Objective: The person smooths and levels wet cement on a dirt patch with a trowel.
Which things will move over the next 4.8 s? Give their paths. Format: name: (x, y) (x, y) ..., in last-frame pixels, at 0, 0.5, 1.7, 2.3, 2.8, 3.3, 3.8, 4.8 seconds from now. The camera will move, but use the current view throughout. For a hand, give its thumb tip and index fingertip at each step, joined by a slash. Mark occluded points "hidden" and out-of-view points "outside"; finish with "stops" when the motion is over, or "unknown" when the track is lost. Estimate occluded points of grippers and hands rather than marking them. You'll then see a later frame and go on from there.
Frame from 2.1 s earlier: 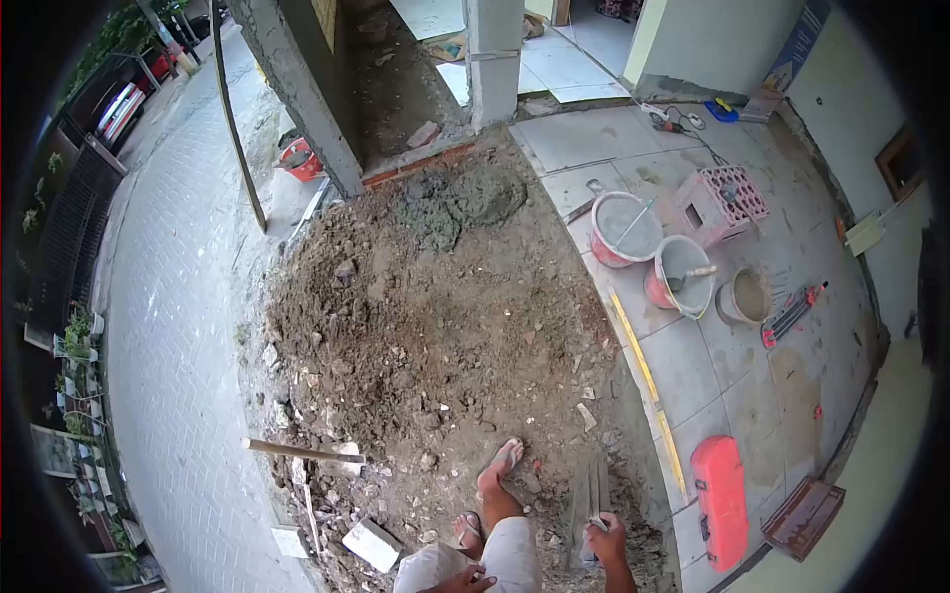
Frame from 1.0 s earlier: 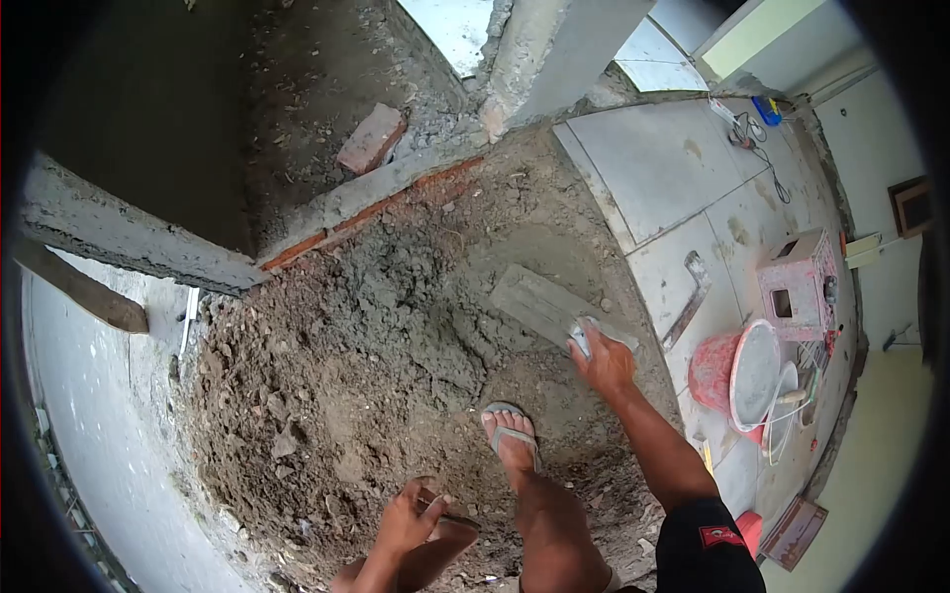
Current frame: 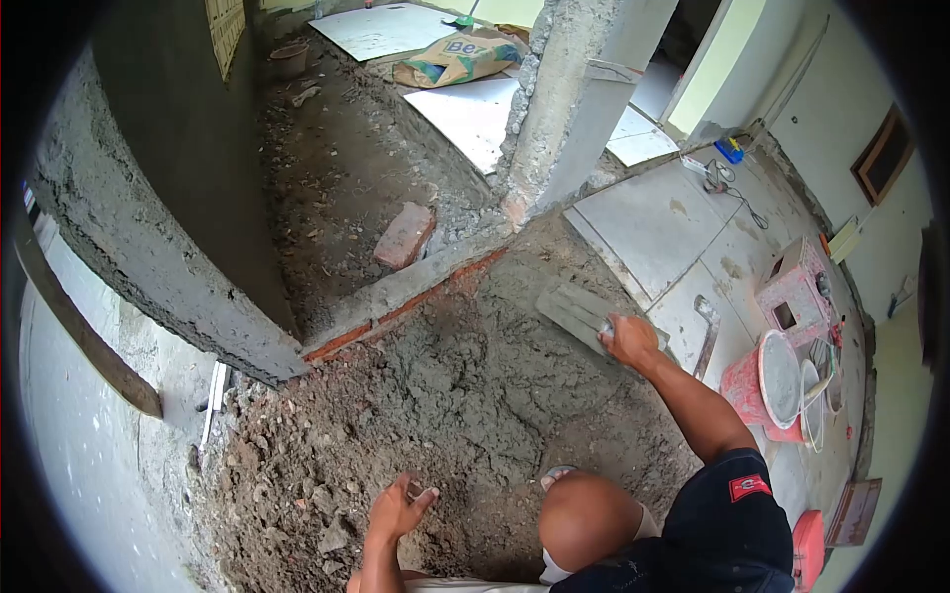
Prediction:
long rectangular cement trowel: (597, 322) (566, 274) (520, 301) (520, 325) (535, 328) (532, 305) (580, 268) (585, 268)
left hand: (435, 493)/(414, 477) (424, 499)/(405, 485) (430, 418)/(435, 433) (456, 476)/(438, 468) (455, 485)/(433, 473) (462, 490)/(440, 475) (457, 492)/(434, 479) (472, 480)/(458, 464)
right hand: (602, 335)/(611, 325) (568, 286)/(577, 276) (525, 291)/(528, 301) (536, 334)/(539, 317) (544, 338)/(544, 326) (534, 303)/(541, 315) (580, 268)/(584, 276) (578, 274)/(583, 274)

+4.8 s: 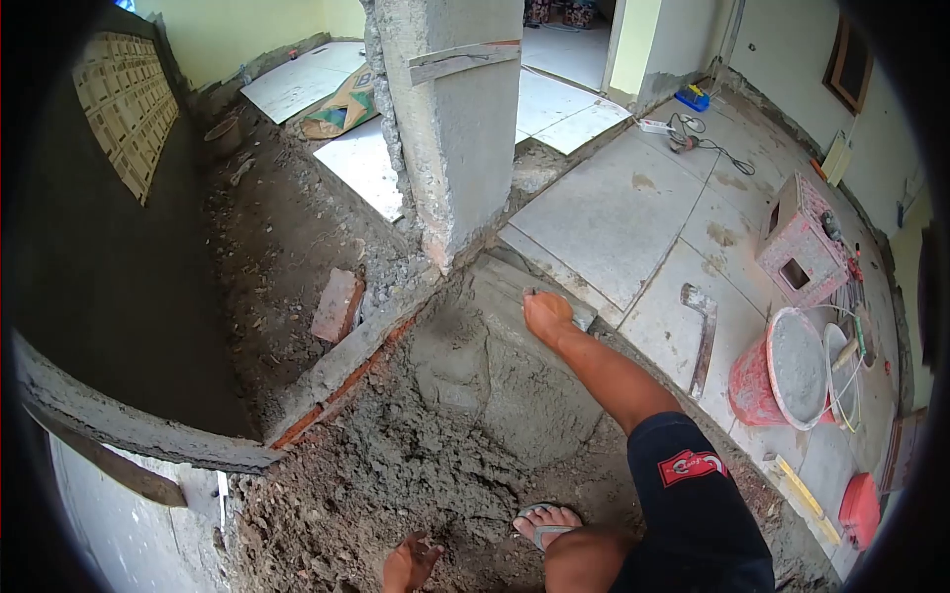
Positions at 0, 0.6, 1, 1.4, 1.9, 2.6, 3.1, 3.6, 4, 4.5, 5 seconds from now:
long rectangular cement trowel: (531, 295) (603, 443) (524, 386) (509, 377) (519, 312) (523, 325) (484, 350) (523, 301) (494, 423) (448, 412) (437, 450)
left hand: (437, 550)/(425, 533) (443, 567)/(424, 549) (437, 566)/(416, 551) (447, 563)/(425, 548) (428, 562)/(408, 548) (444, 561)/(422, 548) (451, 552)/(431, 538) (441, 559)/(420, 545) (441, 581)/(417, 564) (435, 581)/(410, 563) outside/(408, 579)
right hand: (523, 305)/(532, 301) (606, 447)/(607, 441) (532, 376)/(536, 380) (503, 376)/(513, 359) (519, 317)/(522, 315) (522, 327)/(531, 310) (481, 349)/(490, 342) (521, 300)/(529, 300) (514, 435)/(513, 411) (465, 421)/(456, 408) (440, 453)/(446, 433)

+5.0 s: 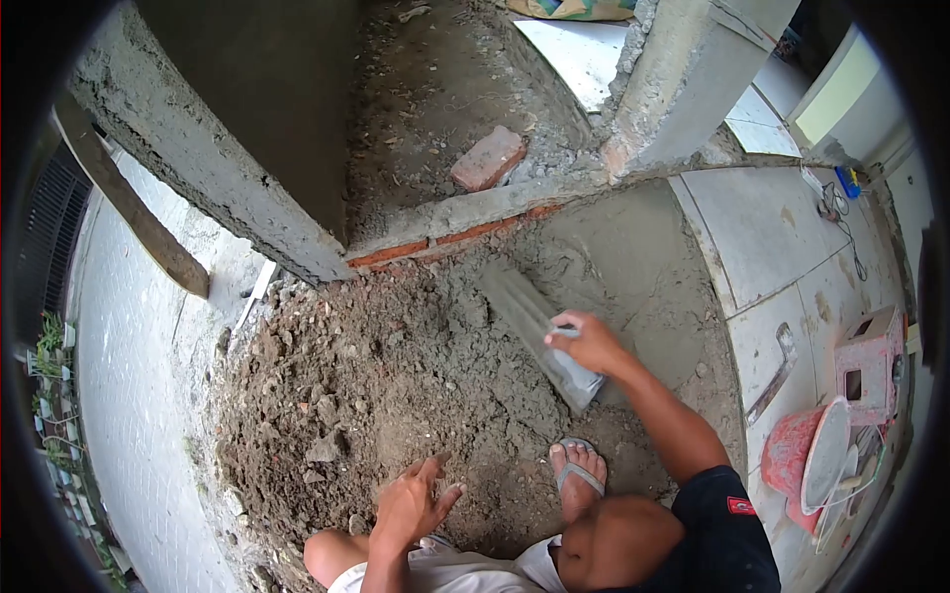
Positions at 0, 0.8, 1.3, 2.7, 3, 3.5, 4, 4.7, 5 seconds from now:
long rectangular cement trowel: (542, 337) (563, 325) (587, 285) (640, 249) (633, 253) (613, 292) (632, 260) (626, 252) (674, 257)
left hand: (464, 490)/(442, 459) (479, 475)/(459, 445) (482, 468)/(462, 437) (478, 479)/(456, 449) (479, 480)/(462, 449) (481, 478)/(460, 445) (471, 478)/(452, 449) (487, 467)/(468, 437) (482, 463)/(463, 435)
right hand: (547, 340)/(556, 325) (575, 326)/(581, 317) (588, 284)/(600, 274) (642, 242)/(649, 250) (636, 247)/(641, 254) (621, 301)/(630, 292) (629, 261)/(633, 268) (625, 250)/(622, 257) (677, 248)/(675, 257)

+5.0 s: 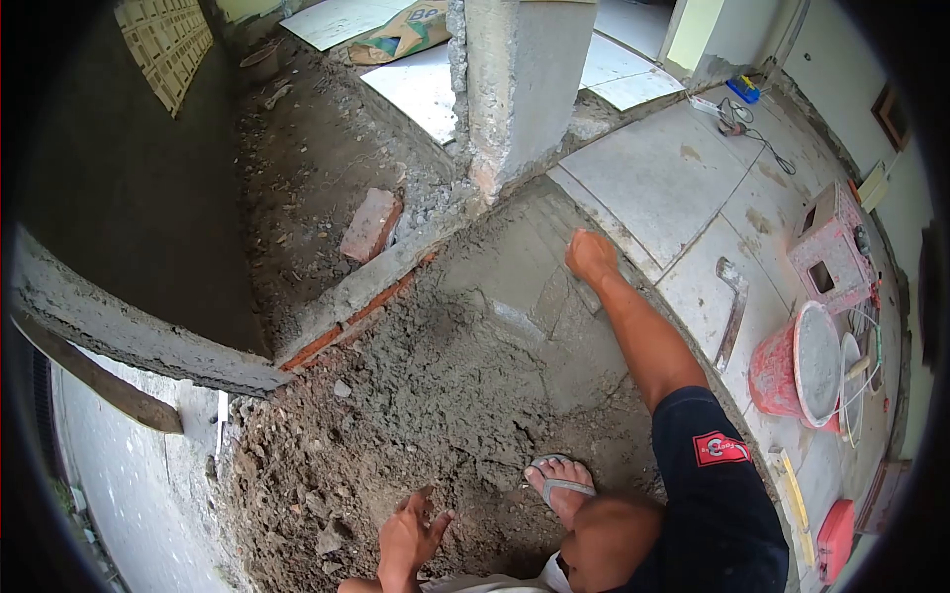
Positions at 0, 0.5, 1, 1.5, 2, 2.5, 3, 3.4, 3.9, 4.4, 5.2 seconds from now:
long rectangular cement trowel: (574, 249) (576, 323) (592, 237) (584, 231) (580, 229) (608, 255) (609, 281) (559, 250) (535, 263) (500, 311) (527, 443)
left hand: (451, 514)/(427, 494) (460, 513)/(435, 491) (468, 511)/(444, 494) (476, 504)/(451, 489) (476, 504)/(450, 489) (471, 503)/(448, 486) (473, 512)/(449, 493) (467, 525)/(441, 507) (467, 533)/(441, 517) (465, 537)/(441, 517) (451, 561)/(422, 536)
right hand: (573, 240)/(576, 248) (585, 333)/(592, 319) (596, 235)/(602, 241) (588, 229)/(593, 232) (581, 225)/(587, 230) (609, 250)/(616, 258) (615, 286)/(624, 273) (565, 243)/(572, 234) (539, 259)/(548, 246) (507, 320)/(510, 317) (550, 455)/(545, 431)

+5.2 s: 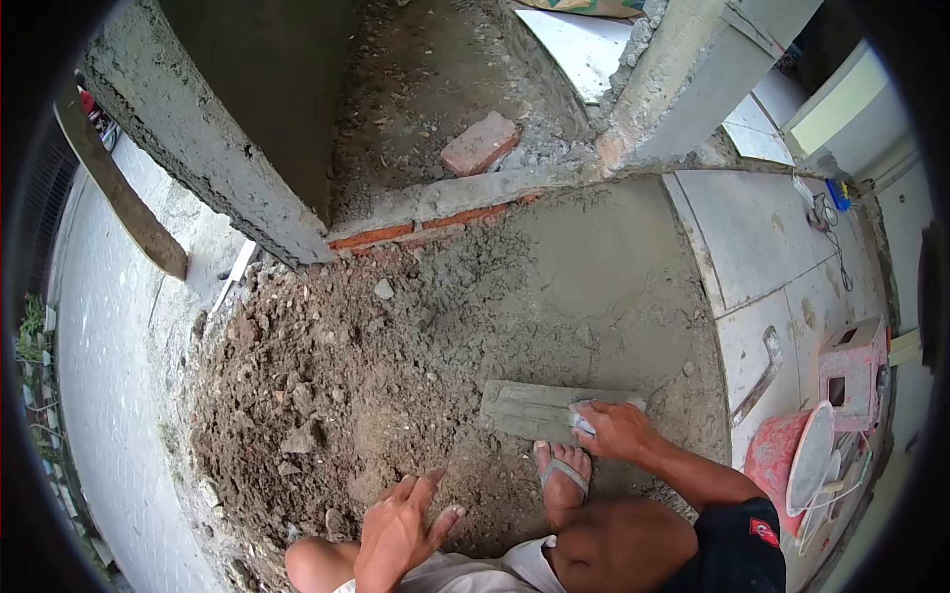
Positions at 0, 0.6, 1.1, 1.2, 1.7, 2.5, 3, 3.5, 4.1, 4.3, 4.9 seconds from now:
long rectangular cement trowel: (561, 414) (544, 416) (554, 473) (538, 485) (551, 418) (564, 314) (579, 270) (527, 285) (576, 279) (575, 275) (570, 283)
left hand: (461, 511)/(438, 474) (421, 506)/(407, 468) (404, 466)/(392, 433) (397, 470)/(383, 436) (425, 518)/(404, 490) (451, 508)/(432, 482) (440, 514)/(418, 484) (454, 510)/(434, 476) (445, 512)/(425, 480) (448, 510)/(430, 480) (461, 507)/(440, 477)
right hand: (579, 434)/(582, 409) (565, 438)/(574, 414) (569, 492)/(587, 472) (553, 501)/(568, 481) (566, 425)/(578, 407) (576, 332)/(580, 318) (577, 264)/(591, 254) (532, 284)/(539, 290) (578, 270)/(587, 273) (567, 284)/(574, 288) (569, 295)/(573, 290)

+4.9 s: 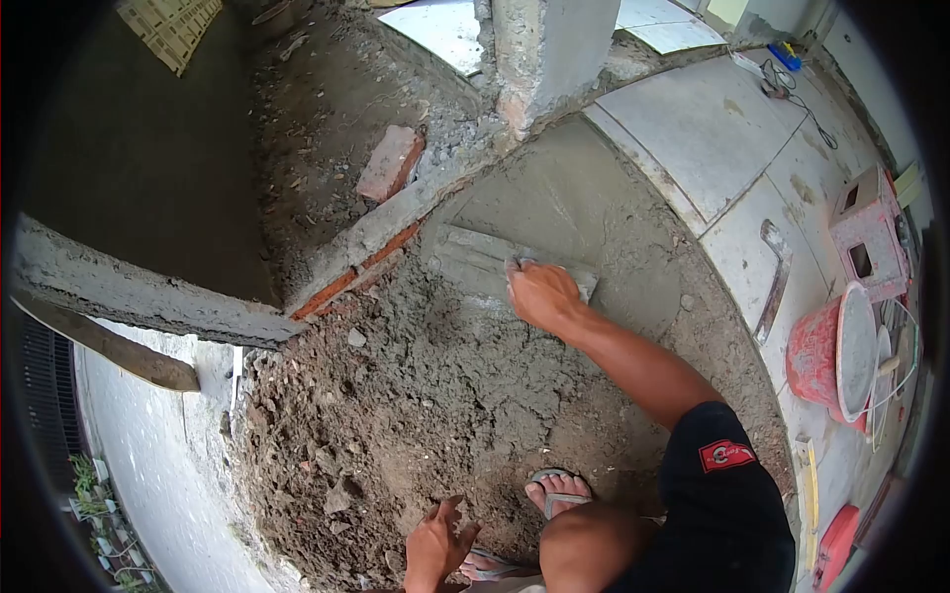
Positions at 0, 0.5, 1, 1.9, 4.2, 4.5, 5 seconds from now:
long rectangular cement trowel: (515, 267) (590, 209) (494, 379) (513, 468) hidden (800, 590) hidden
left hand: (480, 525)/(454, 501) (457, 554)/(435, 517) (449, 528)/(424, 490) (424, 543)/(406, 508) unknown
right hand: (517, 281)/(523, 273) (593, 199)/(604, 196) (508, 386)/(511, 363) (519, 469)/(527, 454) unknown

